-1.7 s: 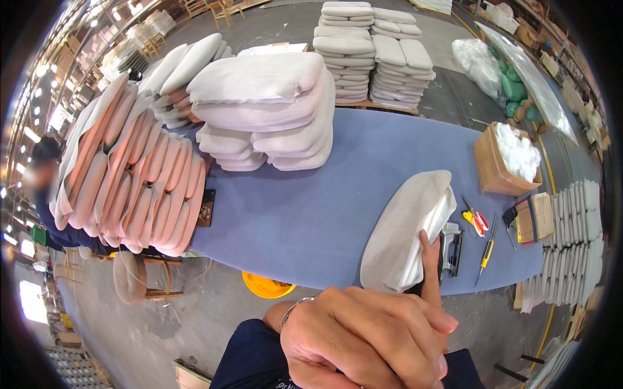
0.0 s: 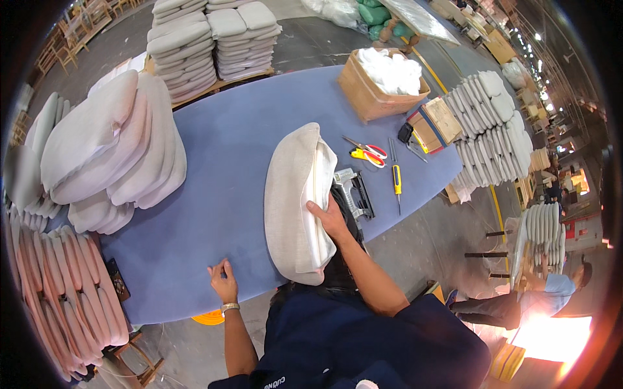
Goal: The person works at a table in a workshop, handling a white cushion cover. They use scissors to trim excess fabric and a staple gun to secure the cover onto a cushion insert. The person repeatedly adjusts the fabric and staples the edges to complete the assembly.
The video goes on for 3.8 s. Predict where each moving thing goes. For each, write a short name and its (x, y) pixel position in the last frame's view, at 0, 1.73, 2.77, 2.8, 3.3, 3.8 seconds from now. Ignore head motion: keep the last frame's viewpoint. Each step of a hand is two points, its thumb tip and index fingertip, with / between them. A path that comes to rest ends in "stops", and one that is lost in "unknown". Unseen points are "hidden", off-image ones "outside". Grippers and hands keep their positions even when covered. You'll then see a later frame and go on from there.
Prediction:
light grey covered cushion: (299, 203) (302, 207) (289, 205) (289, 205) (263, 205) (276, 248)
left hand: (226, 265)/(224, 263) (203, 274)/(186, 267) (275, 239)/(243, 216) (285, 236)/(250, 210) (268, 251)/(245, 227) (276, 299)/(246, 266)
right hand: (307, 204)/(313, 187) (314, 202)/(322, 194) (299, 147)/(303, 148) (297, 144)/(301, 146) (276, 146)/(272, 152) (296, 210)/(297, 215)

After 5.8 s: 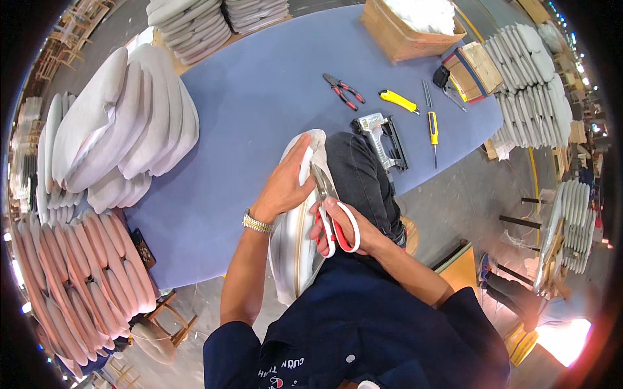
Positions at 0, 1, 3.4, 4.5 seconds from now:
red and white handled scissors: (329, 209) (340, 192) (325, 193) (376, 178)
left hand: (310, 172)/(308, 134) (311, 171)/(310, 139) (310, 171)/(314, 145) (315, 177)/(307, 138)
right hand: (329, 194)/(312, 212) (348, 171)/(321, 190) (325, 182)/(309, 195) (363, 191)/(365, 175)

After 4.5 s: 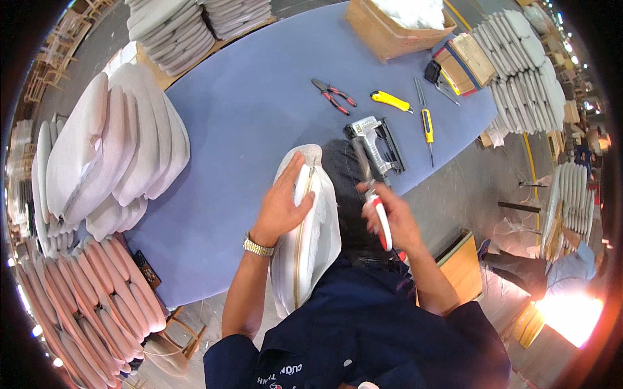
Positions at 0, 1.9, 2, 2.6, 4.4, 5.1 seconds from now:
red and white handled scissors: (374, 197) (382, 113) stops
left hand: (312, 196)/(301, 156) (316, 196)/(307, 164) (316, 195)/(306, 164) (316, 191)/(306, 159) (307, 202)/(304, 160) (306, 179)/(305, 148)
right hand: (361, 209)/(362, 190) (319, 173)/(323, 163) (315, 178)/(322, 165) (317, 173)/(322, 162) (310, 172)/(318, 158) (311, 179)/(314, 160)

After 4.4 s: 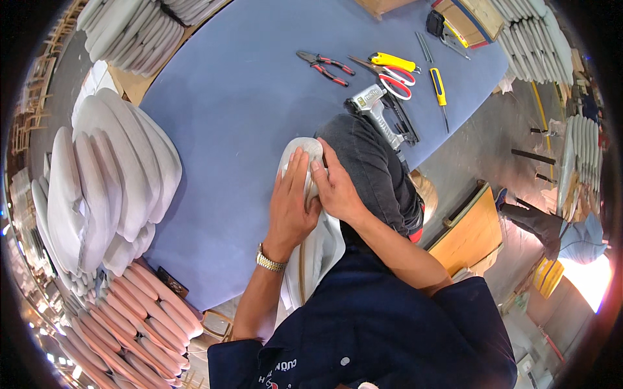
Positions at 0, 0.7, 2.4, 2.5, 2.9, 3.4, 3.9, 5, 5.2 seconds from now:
light grey covered cushion: (311, 229) (307, 226) (308, 225) (308, 224) (296, 203) (285, 189) (288, 194) (289, 200) (285, 193)
silver pneumatic staple gun: (382, 113) (382, 113) (350, 189) (350, 191) (347, 197) (340, 206) (336, 204) (329, 199) (327, 197)
left hand: (316, 195)/(304, 152) (311, 173)/(303, 136) (308, 189)/(292, 143) (308, 189)/(292, 143) (305, 189)/(287, 138) (299, 188)/(281, 137) (299, 188)/(284, 139) (292, 190)/(279, 143) (289, 189)/(276, 142)
right hand: (313, 163)/(320, 140) (316, 170)/(316, 144) (354, 211)/(345, 181) (353, 212)/(345, 181) (346, 214)/(334, 178) (335, 223)/(328, 178) (335, 225)/(328, 179) (328, 217)/(319, 177) (323, 210)/(315, 173)

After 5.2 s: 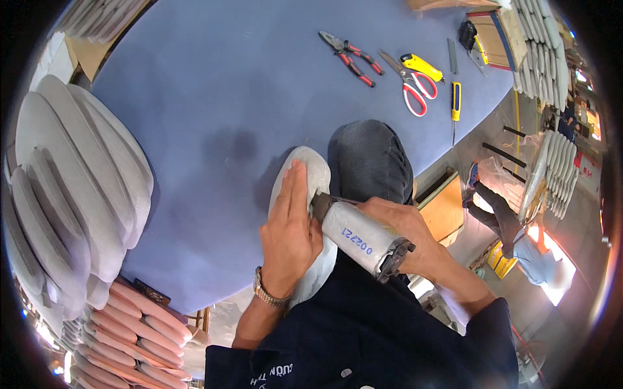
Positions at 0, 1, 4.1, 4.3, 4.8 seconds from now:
light grey covered cushion: (308, 229) (317, 265) (276, 348) (276, 349) (283, 354)
red and white handled scissors: (407, 80) (407, 80) (298, 283) (292, 285) (295, 280)
silver pneumatic staple gun: (359, 236) (395, 117) (429, 253) stops
left hand: (307, 218)/(296, 163) (353, 172)/(334, 193) (247, 372)/(239, 362) (246, 374)/(237, 360) (263, 374)/(246, 365)
right hand: (360, 255)/(349, 212) (385, 132)/(401, 105) (334, 337)/(322, 302) (327, 340)/(315, 306) (326, 332)/(327, 304)

